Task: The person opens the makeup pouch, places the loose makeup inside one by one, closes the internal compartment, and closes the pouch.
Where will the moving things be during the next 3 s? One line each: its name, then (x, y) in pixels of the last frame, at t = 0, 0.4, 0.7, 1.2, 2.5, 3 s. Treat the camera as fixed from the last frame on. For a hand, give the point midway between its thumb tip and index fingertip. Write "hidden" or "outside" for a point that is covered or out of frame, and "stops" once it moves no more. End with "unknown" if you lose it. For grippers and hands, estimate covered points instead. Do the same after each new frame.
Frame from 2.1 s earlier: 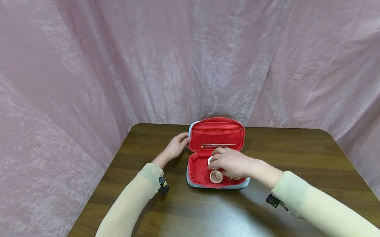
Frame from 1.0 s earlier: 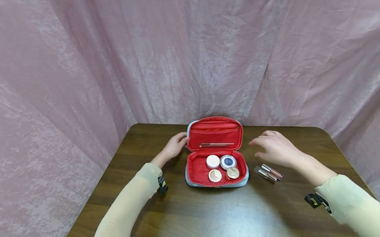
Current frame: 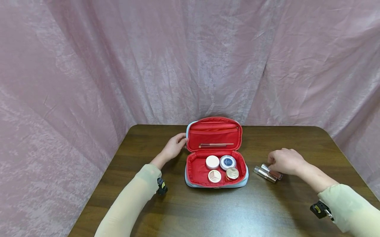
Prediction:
pink lip gloss tube with silver cap: (271, 172) (271, 172) (272, 171) (274, 169) (271, 158) (254, 144)
right hand: (268, 167) (269, 170) (271, 170) (272, 169) (266, 157) (250, 142)

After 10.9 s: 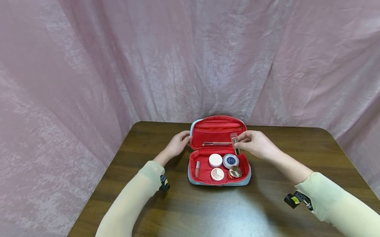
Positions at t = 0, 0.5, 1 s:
gold lipstick with clear cap: (236, 144) (211, 152) (203, 165)
right hand: (233, 144) (209, 152) (202, 166)

